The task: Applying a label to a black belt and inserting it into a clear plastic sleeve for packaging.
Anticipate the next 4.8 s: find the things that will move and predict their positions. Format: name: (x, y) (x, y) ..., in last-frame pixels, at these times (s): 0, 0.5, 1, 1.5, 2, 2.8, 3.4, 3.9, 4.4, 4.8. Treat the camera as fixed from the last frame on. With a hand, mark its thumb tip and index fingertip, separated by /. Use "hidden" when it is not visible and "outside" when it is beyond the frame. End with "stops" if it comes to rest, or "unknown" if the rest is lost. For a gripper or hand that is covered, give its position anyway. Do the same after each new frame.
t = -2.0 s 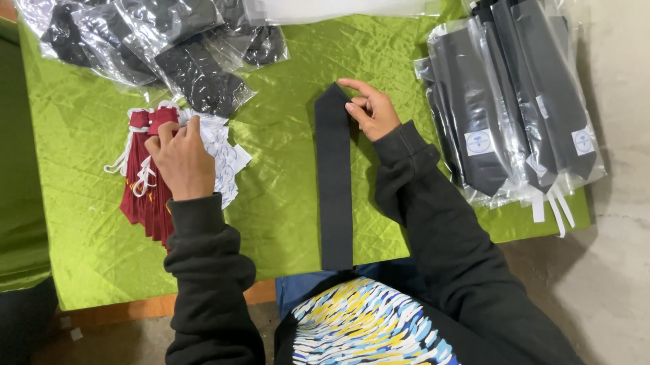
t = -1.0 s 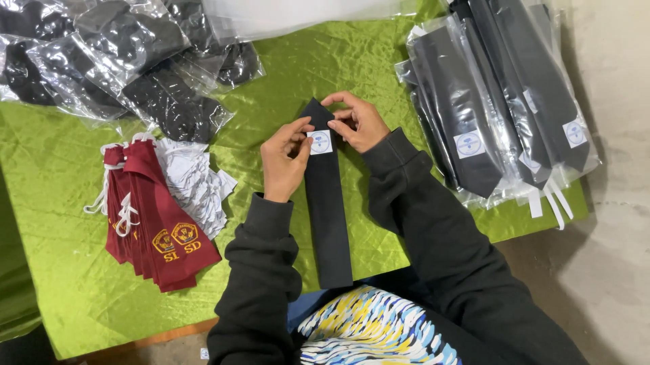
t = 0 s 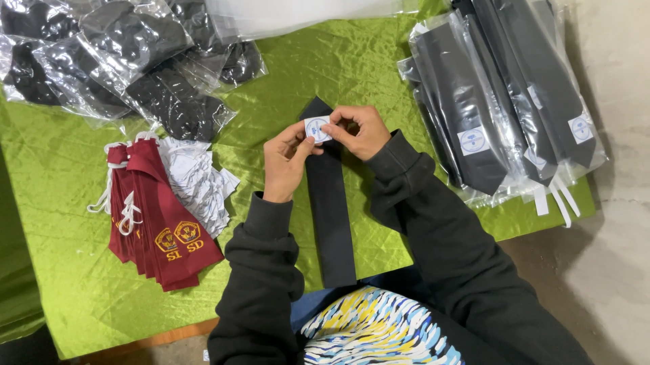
clear plastic sleeve: hidden hidden hidden hidden hidden (370, 5) (315, 51) (300, 57) (301, 53) (305, 55)
left hand: (314, 134)/(314, 117) (321, 140)/(318, 142) (314, 140)/(302, 134) (308, 134)/(302, 141) (294, 127)/(292, 135) (293, 127)/(289, 135) (305, 94)/(294, 72) (300, 77)/(264, 47) (300, 81)/(268, 48) (308, 84)/(273, 51)
right hand: (322, 125)/(331, 133) (323, 121)/(324, 117) (323, 120)/(317, 104) (324, 131)/(317, 99) (362, 40)/(361, 20) (360, 33)/(367, 38) (304, 54)/(304, 56) (338, 63)/(341, 54) (324, 94)/(324, 76) (327, 85)/(331, 91)

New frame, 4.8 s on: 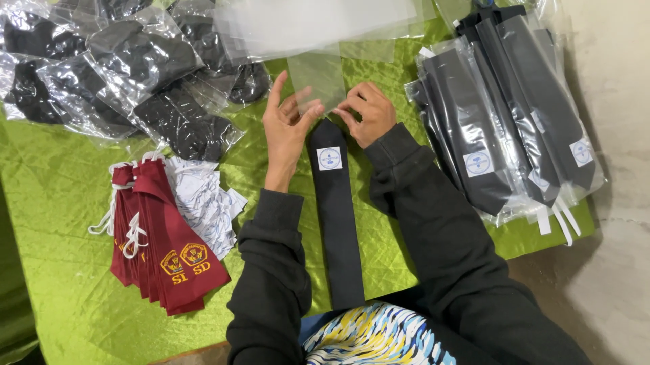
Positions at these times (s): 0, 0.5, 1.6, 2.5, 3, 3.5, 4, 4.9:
black necktie-shaped belt: (337, 214) (337, 214) (338, 215) (336, 207) (339, 199) stops
white label with blue logo: (329, 158) (329, 158) (328, 157) (329, 148) (333, 141) stops
left hand: (319, 105)/(285, 72) (319, 114)/(305, 86) (307, 115)/(303, 99) (310, 119)/(306, 101) (303, 125)/(303, 104) (302, 125)/(303, 104) (302, 127)/(305, 104) (303, 121)/(300, 95)
right hand: (336, 105)/(340, 111) (331, 105)/(342, 108) (332, 144)/(345, 140) (332, 135)/(352, 129) (337, 124)/(356, 128) (339, 122)/(355, 126) (335, 128)/(350, 123) (337, 129)/(350, 125)

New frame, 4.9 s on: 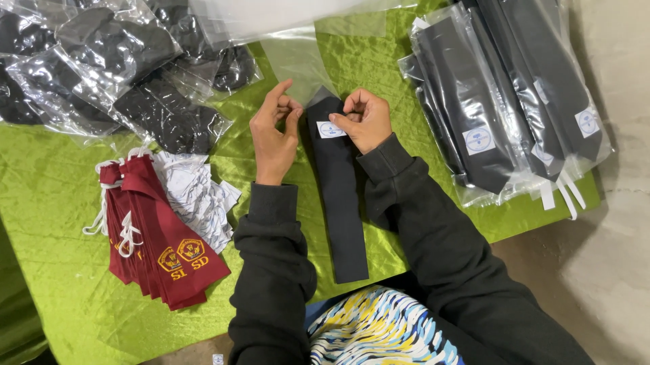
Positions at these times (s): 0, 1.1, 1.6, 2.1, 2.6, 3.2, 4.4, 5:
white label with blue logo: (331, 129) (328, 129) (326, 130) (329, 127) (320, 138) (319, 141) stops
clear plastic sleeve: (295, 63) (282, 68) (276, 68) (330, 39) stops
left hand: (294, 109)/(289, 81) (293, 129)/(304, 100) (304, 112)/(294, 97) (298, 109)/(272, 85) (310, 126)/(281, 97) (303, 123)/(274, 92) (385, 279)/(375, 249) (382, 280)/(374, 249)
right hand: (331, 114)/(345, 109) (327, 111)/(345, 112) (325, 112)/(344, 115) (328, 109)/(346, 113) (322, 121)/(339, 117) (327, 132)/(333, 140) (333, 218)/(319, 185) (324, 189)/(313, 153)

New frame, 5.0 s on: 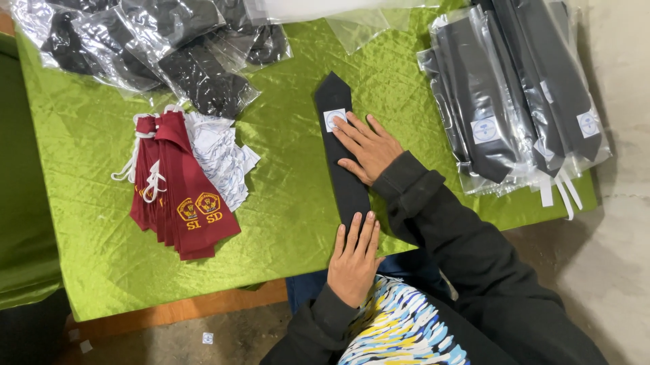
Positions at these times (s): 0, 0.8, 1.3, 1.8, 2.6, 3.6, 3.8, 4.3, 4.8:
black necktie-shaped belt: (347, 170) (347, 168) (347, 168) (347, 168) (347, 167) (351, 195) stops
white label with blue logo: (335, 120) (337, 119) (337, 119) (337, 119) (337, 119) (336, 154) (335, 156) (332, 157) (329, 156)
clear plastic sleeve: (357, 28) (357, 28) (330, 33) (328, 33) (327, 33) (322, 62) (327, 59) (330, 59) (334, 60)
left hand: (384, 257)/(379, 222) (286, 58)/(286, 47) (306, 46)/(296, 31) (316, 60)/(307, 39) (311, 53)/(312, 55) (304, 105)/(307, 102) (309, 106)/(312, 103) (306, 102)/(310, 98) (308, 101)/(309, 96)
right hand: (338, 162)/(332, 127) (381, 24)/(393, 23) (351, 29)/(361, 49) (342, 43)/(349, 55) (341, 93)/(354, 87) (343, 131)/(346, 110) (341, 133)/(345, 112) (340, 139)/(346, 123) (344, 130)/(353, 116)

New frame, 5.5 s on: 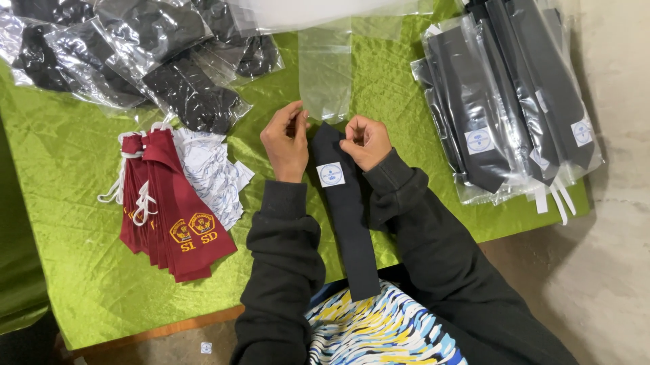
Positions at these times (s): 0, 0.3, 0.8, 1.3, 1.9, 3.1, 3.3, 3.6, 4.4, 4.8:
black necktie-shaped belt: (347, 213) (350, 212) (350, 200) (348, 195) (347, 196) (347, 193) (346, 193) (347, 192) stops
white label with blue logo: (331, 174) (333, 174) (330, 161) (328, 156) (326, 159) (326, 161) (326, 160) (327, 156) (329, 161) (330, 177)
clear plastic sleeve: (325, 73) (324, 71) (325, 69) (320, 69) (312, 72) (319, 70) (318, 68) (316, 67) (304, 68) (306, 68)
left hand: (301, 111)/(299, 103) (296, 109)/(296, 102) (299, 115)/(299, 106) (302, 120)/(299, 108) (313, 117)/(291, 96) (307, 116)/(290, 92) (305, 114)/(289, 88) (303, 120)/(294, 94) (302, 121)/(293, 99) (311, 126)/(306, 105)
right hand: (339, 141)/(347, 137) (342, 141)/(347, 138) (342, 126)/(349, 123) (343, 124)/(340, 115) (338, 125)/(337, 119) (340, 124)/(340, 110) (340, 123)/(338, 112) (343, 120)/(343, 107) (343, 116)/(353, 116) (340, 117)/(349, 116)

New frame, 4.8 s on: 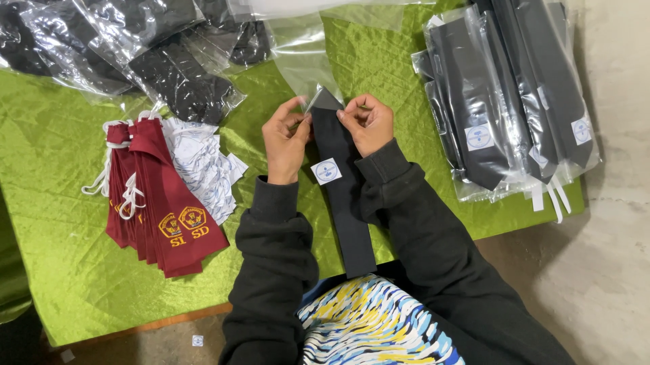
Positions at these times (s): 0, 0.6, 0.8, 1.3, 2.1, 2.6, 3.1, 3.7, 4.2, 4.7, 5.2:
black necktie-shaped belt: (344, 182) (342, 183) (342, 181) (340, 180) (345, 182) (344, 183) (346, 182) (345, 183) (346, 184) (353, 194) (357, 203)
white label with blue logo: (326, 171) (322, 171) (322, 171) (323, 172) (332, 151) (331, 143) (335, 143) (335, 140) (334, 142) (337, 148) (335, 155)
clear plastic sleeve: (303, 58) (300, 57) (294, 59) (300, 65) (306, 64) (306, 65) (308, 63) (306, 68) (309, 67) (313, 82) (310, 97)
left hand: (307, 119)/(302, 96) (306, 105)/(309, 108) (313, 110)/(311, 105) (318, 120)/(311, 105) (313, 124)/(309, 105) (312, 124)/(309, 105) (317, 119)/(312, 107) (328, 135)/(310, 107) (327, 142)/(310, 113) (340, 159)/(327, 139) (344, 186)/(328, 163)
right hand: (338, 110)/(347, 109) (336, 111)/(345, 110) (336, 108)/(346, 108) (311, 199)/(310, 181) (344, 163)/(352, 133) (333, 153)/(340, 132) (341, 162)/(349, 128) (341, 172)/(342, 143) (344, 190)/(354, 171) (359, 208)/(373, 193) (384, 241)/(396, 233)

